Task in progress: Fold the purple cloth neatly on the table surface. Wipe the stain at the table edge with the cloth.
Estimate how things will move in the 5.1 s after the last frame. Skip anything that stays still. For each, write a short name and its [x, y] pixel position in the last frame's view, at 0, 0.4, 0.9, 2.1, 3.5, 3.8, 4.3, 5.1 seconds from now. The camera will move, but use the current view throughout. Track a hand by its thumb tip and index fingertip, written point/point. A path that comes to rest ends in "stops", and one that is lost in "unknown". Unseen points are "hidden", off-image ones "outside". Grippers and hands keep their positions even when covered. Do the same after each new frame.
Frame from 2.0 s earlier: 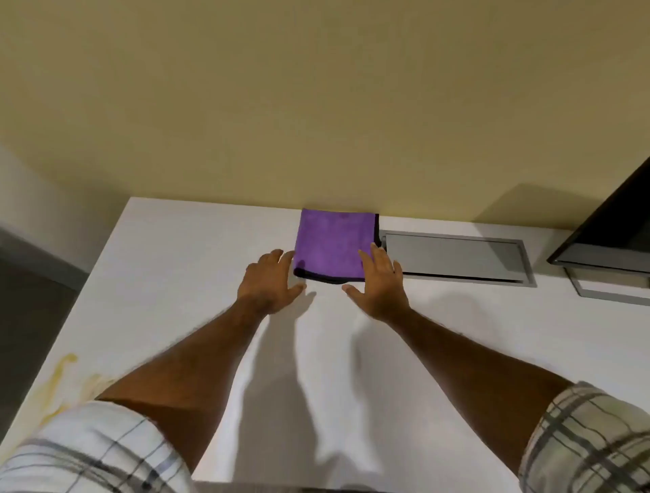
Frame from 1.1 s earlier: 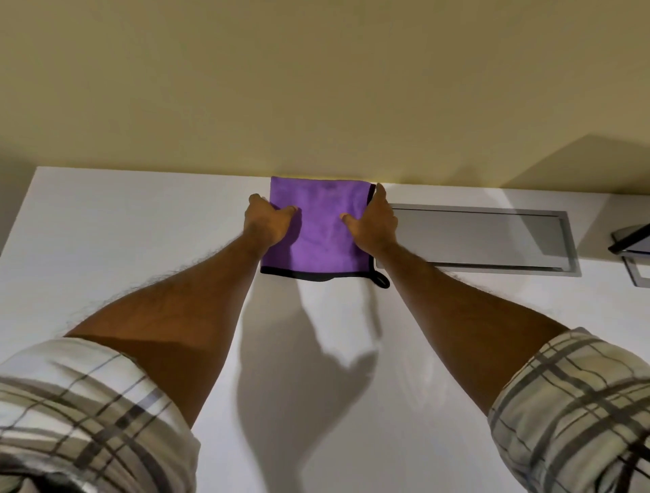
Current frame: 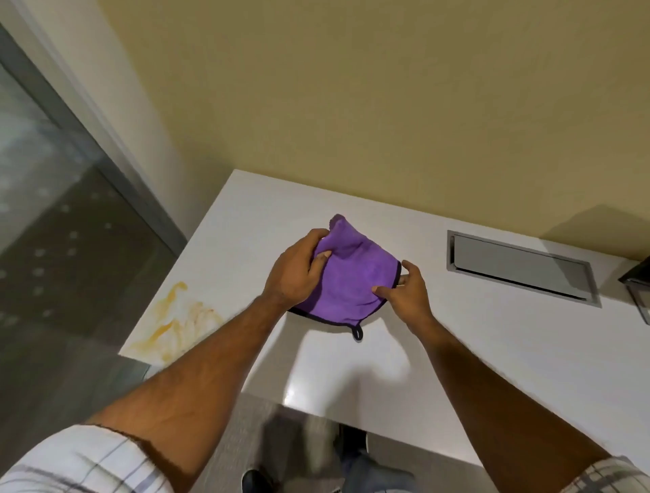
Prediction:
purple cloth with black trim: [349, 276] [256, 349] [236, 360] [250, 354] [251, 378] [220, 361] [216, 371] [204, 360]
left hand: [328, 249]/[330, 238] [240, 313]/[252, 298] [202, 355]/[199, 336] [154, 395]/[142, 378] [128, 437]/[105, 425] [136, 446]/[115, 434] [120, 449]/[103, 431] [124, 457]/[111, 433]
right hand: [370, 290]/[402, 263] [289, 329]/[297, 302] [267, 318]/[266, 317] [214, 354]/[239, 321] [228, 385]/[230, 357] [195, 382]/[200, 343] [187, 382]/[199, 345] [190, 383]/[175, 351]

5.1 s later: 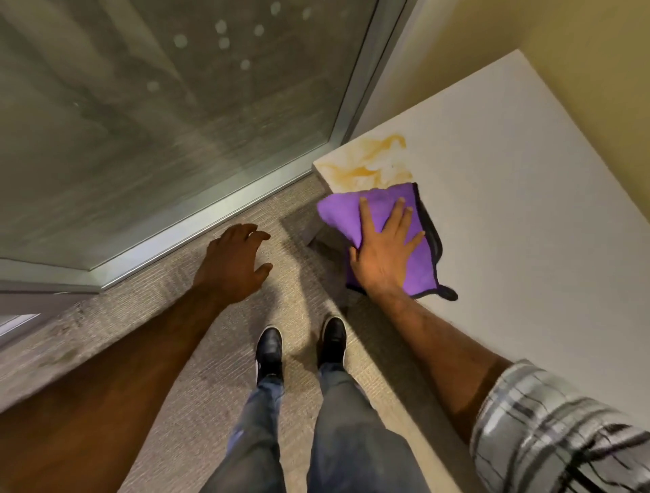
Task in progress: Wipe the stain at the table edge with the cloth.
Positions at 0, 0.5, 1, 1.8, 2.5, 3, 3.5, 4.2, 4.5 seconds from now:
purple cloth with black trim: [388, 238] [393, 249] [387, 246] [396, 242] [401, 195] [365, 158] [347, 174] [392, 202] [380, 157]
left hand: [271, 265]/[266, 233] [250, 267]/[237, 230] [250, 262]/[221, 217] [240, 269]/[210, 231] [233, 258]/[206, 225] [225, 273]/[200, 248] [230, 283]/[204, 258] [221, 276]/[194, 252] [220, 283]/[193, 261]
right hand: [351, 245]/[363, 205] [351, 240]/[386, 206] [353, 254]/[371, 209] [365, 224]/[393, 198] [374, 182]/[410, 152] [339, 138]/[342, 133] [313, 205]/[303, 181] [374, 187]/[384, 169] [343, 148]/[358, 127]

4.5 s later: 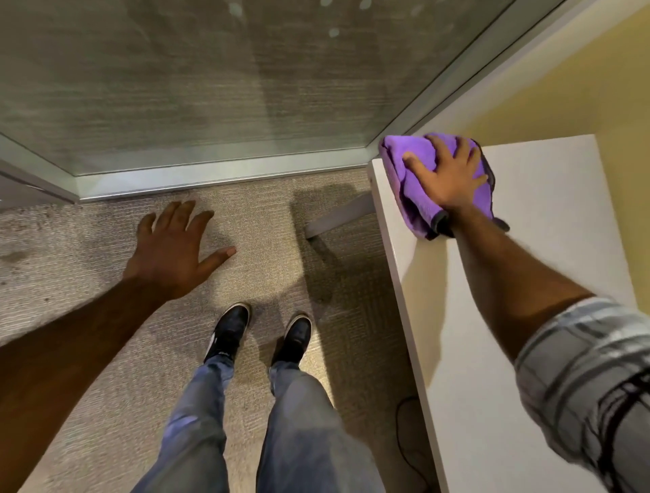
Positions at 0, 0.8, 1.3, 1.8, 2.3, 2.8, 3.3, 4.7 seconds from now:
purple cloth with black trim: [438, 183] [404, 190] [421, 267] [429, 265] [417, 187] [441, 179] [400, 184] [446, 261]
left hand: [229, 246]/[206, 212] [250, 262]/[228, 227] [235, 264]/[214, 230] [234, 252]/[214, 223] [236, 249]/[218, 214] [267, 251]/[255, 207] [284, 271]/[270, 226] [349, 257]/[336, 212]
right hand: [407, 158]/[426, 144] [361, 201]/[363, 176] [371, 295]/[386, 262] [377, 260]/[414, 217] [376, 153]/[395, 149] [404, 133]/[419, 146] [359, 201]/[357, 171] [393, 277]/[419, 238]

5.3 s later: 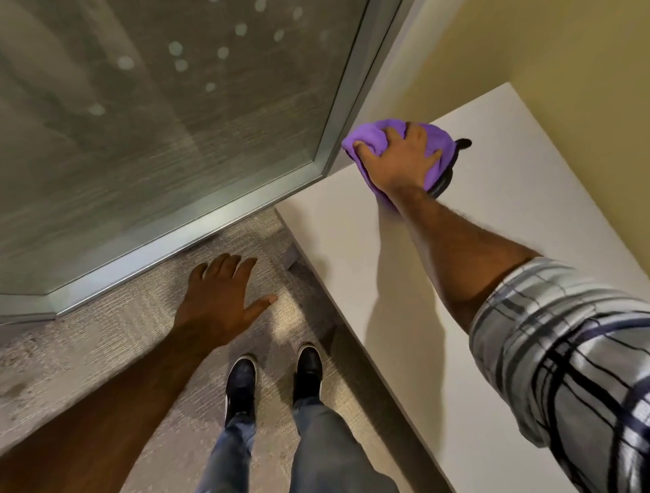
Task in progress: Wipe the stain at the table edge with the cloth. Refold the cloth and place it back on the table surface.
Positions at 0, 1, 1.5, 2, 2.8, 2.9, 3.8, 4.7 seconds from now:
purple cloth with black trim: [402, 161] [321, 225] [400, 353] [486, 439] outside outside outside outside
left hand: [273, 293]/[251, 255] [251, 297]/[227, 266] [315, 332]/[293, 291] [515, 428]/[456, 352] outside outside outside outside
right hand: [360, 145]/[382, 136] [290, 275]/[284, 238] [362, 390]/[362, 355] [467, 410]/[504, 407] [624, 473]/outside outside outside outside

